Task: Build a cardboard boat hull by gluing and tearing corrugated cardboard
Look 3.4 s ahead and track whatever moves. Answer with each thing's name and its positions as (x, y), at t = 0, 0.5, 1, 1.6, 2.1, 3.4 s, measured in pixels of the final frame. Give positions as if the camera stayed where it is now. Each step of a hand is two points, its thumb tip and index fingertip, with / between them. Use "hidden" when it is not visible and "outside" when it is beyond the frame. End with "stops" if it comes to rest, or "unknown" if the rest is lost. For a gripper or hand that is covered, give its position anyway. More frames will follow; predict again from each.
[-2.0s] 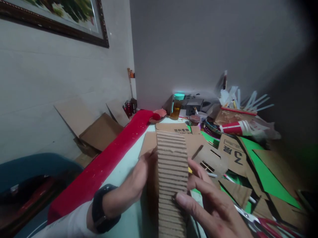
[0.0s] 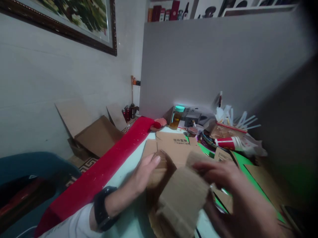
corrugated cardboard strip: (183, 202) (169, 210) (165, 202) (166, 204) (163, 205) (171, 195)
cardboard boat hull: (157, 193) (151, 208) (152, 203) (154, 205) (151, 206) (163, 193)
left hand: (161, 153)/(170, 152) (160, 160)/(165, 159) (156, 159)/(165, 160) (171, 167)/(173, 162) (167, 164)/(169, 161) (162, 155)/(158, 147)
right hand: (201, 183)/(197, 181) (192, 213)/(177, 216) (179, 218)/(168, 221) (181, 217)/(167, 223) (183, 224)/(167, 228) (177, 204)/(178, 173)

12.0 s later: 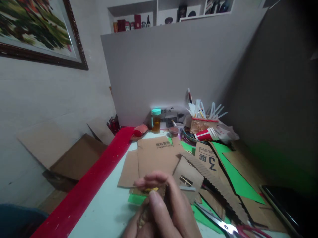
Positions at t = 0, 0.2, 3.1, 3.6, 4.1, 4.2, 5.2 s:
cardboard boat hull: (149, 215) (148, 217) (127, 220) (133, 223) (138, 223) (137, 225) (133, 219)
left hand: (147, 196)/(142, 191) (155, 198)/(152, 192) (104, 182)/(140, 174) (111, 188)/(141, 172) (123, 187)/(145, 173) (125, 182)/(149, 168) (119, 172)/(143, 157)

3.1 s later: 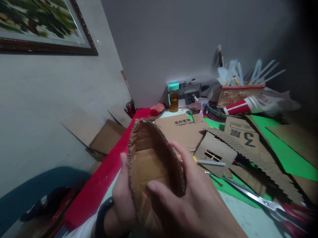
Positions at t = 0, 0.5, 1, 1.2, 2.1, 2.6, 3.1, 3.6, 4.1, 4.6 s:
cardboard boat hull: (153, 182) (159, 185) (163, 186) (163, 187) (159, 182) (158, 180) (162, 176) (172, 190) (171, 198) (195, 196)
left hand: (127, 149)/(163, 143) (134, 154)/(162, 142) (145, 155)/(167, 145) (147, 151)/(170, 139) (140, 142)/(163, 128) (141, 146)/(160, 130) (149, 149)/(167, 139) (162, 150)/(184, 142) (165, 164)/(182, 155) (188, 177)/(184, 149)
right hand: (155, 184)/(161, 143) (159, 181)/(159, 154) (161, 175)/(161, 158) (162, 169)/(162, 152) (158, 175)/(161, 145) (158, 178)/(163, 144) (162, 188)/(166, 151) (172, 151)/(168, 139) (170, 164)/(164, 161) (193, 133)/(186, 129)

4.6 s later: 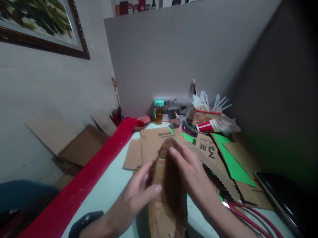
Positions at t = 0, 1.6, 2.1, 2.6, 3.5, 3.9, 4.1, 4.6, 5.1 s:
corrugated cardboard strip: (214, 165) (209, 161) hidden hidden (164, 192) (173, 203) (177, 203) (184, 192) (186, 193)
cardboard boat hull: (168, 198) (157, 181) (152, 181) (146, 186) (163, 195) (174, 203) (177, 203) (185, 198) (185, 196)
left hand: (163, 182)/(163, 159) (149, 167)/(148, 153) (157, 171)/(161, 158) (156, 171)/(160, 162) (169, 197)/(163, 161) (175, 210)/(173, 167) (182, 233)/(175, 169) (172, 204)/(172, 177) (179, 218)/(178, 178)
right hand: (170, 145)/(166, 141) (210, 159)/(210, 159) unknown

